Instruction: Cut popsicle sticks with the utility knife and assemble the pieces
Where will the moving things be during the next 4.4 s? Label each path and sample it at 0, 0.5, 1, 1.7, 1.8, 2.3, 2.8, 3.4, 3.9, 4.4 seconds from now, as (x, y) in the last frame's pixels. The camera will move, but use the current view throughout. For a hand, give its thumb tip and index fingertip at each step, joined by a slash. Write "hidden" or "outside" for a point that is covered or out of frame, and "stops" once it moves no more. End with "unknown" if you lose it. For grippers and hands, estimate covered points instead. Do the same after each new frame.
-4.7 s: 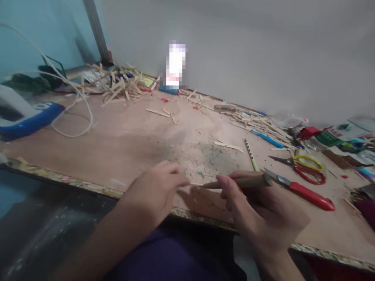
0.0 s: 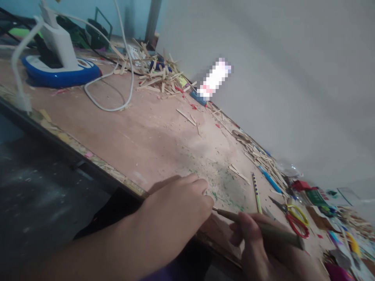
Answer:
olive-handled craft knife: (258, 227) (266, 231) (270, 233) (261, 228) (277, 237) (277, 236) (273, 232) (262, 226) stops
right hand: (251, 213)/(243, 229) (247, 214)/(241, 226) (248, 213)/(242, 224) (252, 214)/(245, 227) (248, 213)/(242, 224) (254, 215)/(243, 225) (253, 213)/(245, 224) (252, 212)/(249, 225) (249, 213)/(242, 226) (252, 212)/(246, 221)

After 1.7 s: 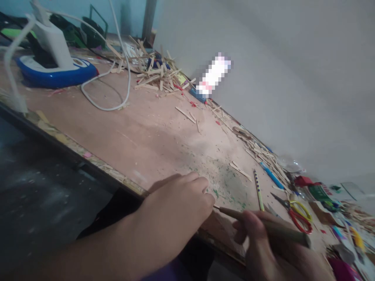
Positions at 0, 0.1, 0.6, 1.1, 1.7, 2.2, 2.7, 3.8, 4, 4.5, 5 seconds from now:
olive-handled craft knife: (262, 225) (279, 234) (279, 233) (275, 229) (264, 223) (264, 224) (266, 224) (262, 222) (264, 222) (277, 229) (261, 218)
right hand: (253, 212)/(246, 225) (249, 210)/(243, 221) (255, 213)/(245, 222) (254, 210)/(246, 222) (253, 209)/(250, 223) (250, 210)/(244, 223) (253, 209)/(247, 218) (249, 208)/(248, 216) (252, 208)/(248, 217) (251, 206)/(247, 213) (246, 208)/(248, 215)

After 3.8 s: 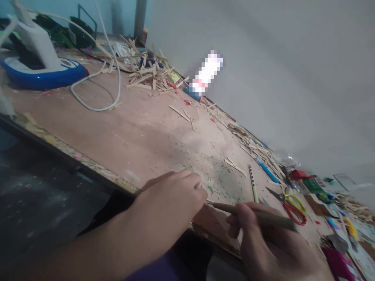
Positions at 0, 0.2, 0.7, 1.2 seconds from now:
olive-handled craft knife: (253, 215) (255, 215) (266, 221) (252, 212)

